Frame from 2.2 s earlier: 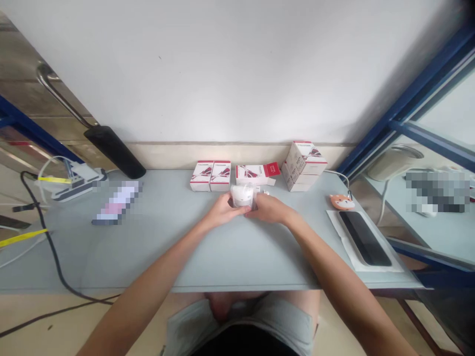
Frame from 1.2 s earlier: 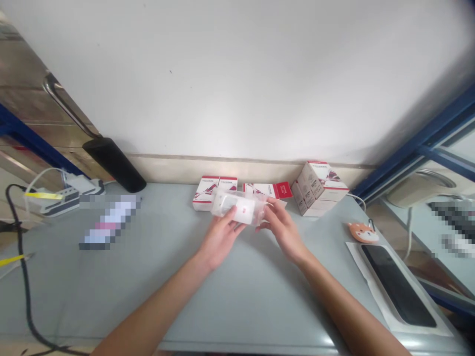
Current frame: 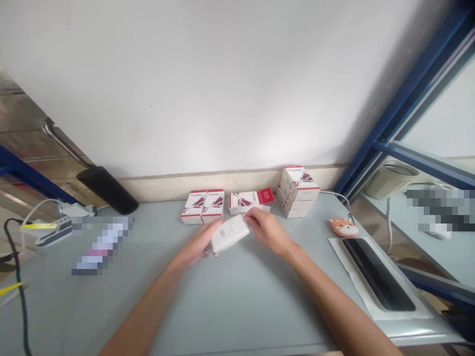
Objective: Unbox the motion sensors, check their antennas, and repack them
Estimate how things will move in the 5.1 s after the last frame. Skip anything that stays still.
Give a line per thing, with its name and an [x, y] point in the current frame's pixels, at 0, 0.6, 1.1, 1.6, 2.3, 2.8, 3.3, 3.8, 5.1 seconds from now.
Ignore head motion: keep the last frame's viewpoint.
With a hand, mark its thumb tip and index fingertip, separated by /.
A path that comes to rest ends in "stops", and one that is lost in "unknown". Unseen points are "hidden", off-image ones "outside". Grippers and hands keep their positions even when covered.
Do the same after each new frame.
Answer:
white motion sensor in clear bag: [229, 233] [244, 204] [255, 200] [322, 170] [225, 213] [224, 230] [221, 226] [217, 230] hidden
red and white detector box: [246, 201] [246, 201] [250, 198] [255, 195] [244, 227] [234, 256] [229, 240] [230, 234] [233, 234]
white mounting bracket: hidden hidden hidden [248, 216] [248, 216] [248, 216] [248, 216] [255, 202] [216, 230]
left hand: [225, 219]/[229, 228] [236, 203]/[239, 217] [262, 174]/[264, 194] [261, 200]/[259, 183] unknown
right hand: [246, 219]/[248, 225] [264, 200]/[262, 202] [248, 214]/[261, 182] [298, 186]/[336, 174] [234, 243]/[230, 223] [243, 236]/[233, 228] [254, 213]/[252, 206] [256, 215]/[254, 210] [263, 225]/[258, 220]

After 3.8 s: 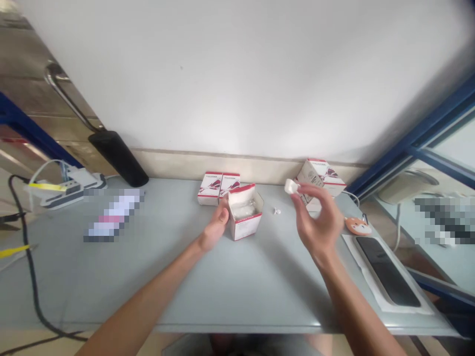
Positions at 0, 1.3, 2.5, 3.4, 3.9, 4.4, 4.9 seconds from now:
red and white detector box: [245, 217] [246, 218] [248, 217] [249, 222] [244, 215] [249, 191] [209, 180]
white mounting bracket: [291, 186] [244, 209] [249, 212] hidden hidden hidden hidden
small white swivel mount: [276, 210] [281, 209] [257, 217] hidden hidden hidden hidden
left hand: [228, 206]/[242, 192] [245, 216]/[245, 199] [243, 211]/[250, 197] [241, 216]/[252, 206] [238, 209]/[238, 195] [250, 223]/[245, 198] [218, 195]/[205, 180]
right hand: [289, 199]/[289, 194] [281, 212]/[276, 206] [264, 208]/[259, 204] [262, 214]/[257, 211] [248, 222]/[250, 197] [250, 213]/[261, 197] [247, 226]/[241, 204]

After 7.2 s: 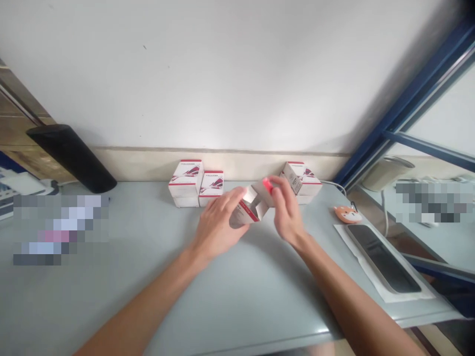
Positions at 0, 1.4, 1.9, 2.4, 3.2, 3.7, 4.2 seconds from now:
red and white detector box: [247, 208] [238, 197] [241, 206] [247, 210] [247, 196] stops
white motion sensor with antenna: hidden hidden [262, 190] [294, 169] [259, 193] [251, 219] [244, 223]
clear plastic bag: hidden hidden [266, 187] [289, 171] [262, 191] [253, 206] [265, 139]
left hand: [244, 220]/[246, 193] [225, 205]/[247, 189] [241, 216]/[246, 192] [247, 219]/[251, 200] [230, 204]/[227, 206] [237, 219]/[257, 218] [245, 232]/[252, 224]
right hand: [269, 193]/[264, 184] [253, 201]/[251, 198] [277, 186]/[274, 190] [297, 172]/[304, 164] [279, 179]/[286, 184] [257, 181]/[270, 195] [280, 130]/[281, 130]

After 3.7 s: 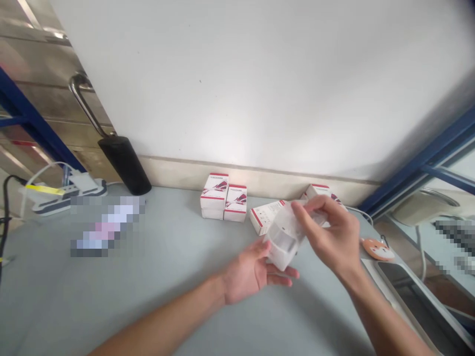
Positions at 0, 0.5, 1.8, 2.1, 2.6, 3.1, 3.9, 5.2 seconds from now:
white motion sensor with antenna: [284, 240] [273, 241] [269, 252] [276, 257] [273, 254] [272, 252] [272, 257] [261, 241]
clear plastic bag: [289, 228] [298, 161] [270, 197] stops
left hand: [270, 238]/[286, 239] [276, 252]/[279, 243] [266, 231]/[284, 256] [273, 235]/[284, 271] [271, 235]/[284, 256] [270, 233]/[283, 253] [273, 237]/[283, 264] [257, 225]/[271, 237]
right hand: [294, 204]/[305, 219] [316, 155]/[315, 154] [304, 215]/[307, 222] [359, 194]/[356, 204] [379, 189]/[368, 200] [347, 192]/[331, 197] [373, 190]/[360, 189] [285, 225]/[276, 224]

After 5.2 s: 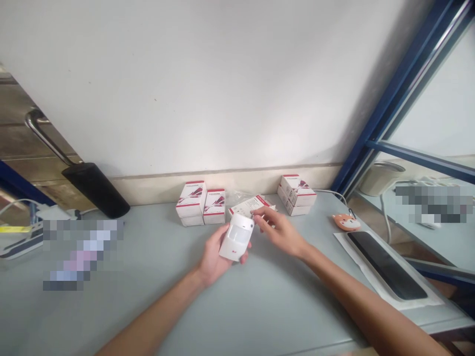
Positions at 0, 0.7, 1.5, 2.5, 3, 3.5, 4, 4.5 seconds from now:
white motion sensor with antenna: [237, 238] [215, 218] [222, 223] [225, 219] [219, 221] [252, 225] [255, 236] [255, 237]
clear plastic bag: [237, 196] [230, 195] [244, 195] [229, 192] [223, 196] [251, 216] [256, 227] [255, 232]
left hand: [231, 224]/[246, 233] [210, 210]/[219, 212] [220, 216]/[224, 207] [227, 220]/[226, 215] [217, 212]/[221, 205] [249, 238]/[253, 223] [256, 254]/[253, 230] [257, 253]/[254, 234]
right hand: [255, 219]/[250, 220] [231, 195]/[233, 187] [241, 207]/[234, 201] [236, 214]/[232, 212] [230, 216]/[231, 216] [252, 239]/[253, 219] [256, 254]/[249, 233] [255, 264]/[247, 240]

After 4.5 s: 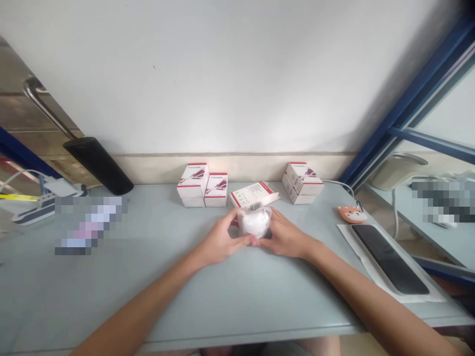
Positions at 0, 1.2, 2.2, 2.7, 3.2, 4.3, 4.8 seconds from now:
red and white detector box: [253, 196] [253, 196] [253, 196] [253, 196] [253, 196] hidden [259, 207]
white motion sensor with antenna: [255, 222] [243, 211] [245, 215] [251, 210] [250, 217] [302, 163] [278, 175]
clear plastic bag: [255, 217] [243, 209] [247, 213] [249, 210] [250, 215] [305, 158] [280, 169]
left hand: [255, 237]/[253, 218] [240, 210]/[243, 198] [239, 209]/[239, 208] [229, 212]/[240, 230] [238, 201]/[242, 225] unknown
right hand: [253, 247]/[246, 224] [265, 204]/[260, 210] [266, 202]/[271, 216] [279, 200]/[278, 211] [263, 213]/[260, 210] [298, 181]/[300, 167] [279, 199]/[281, 192]

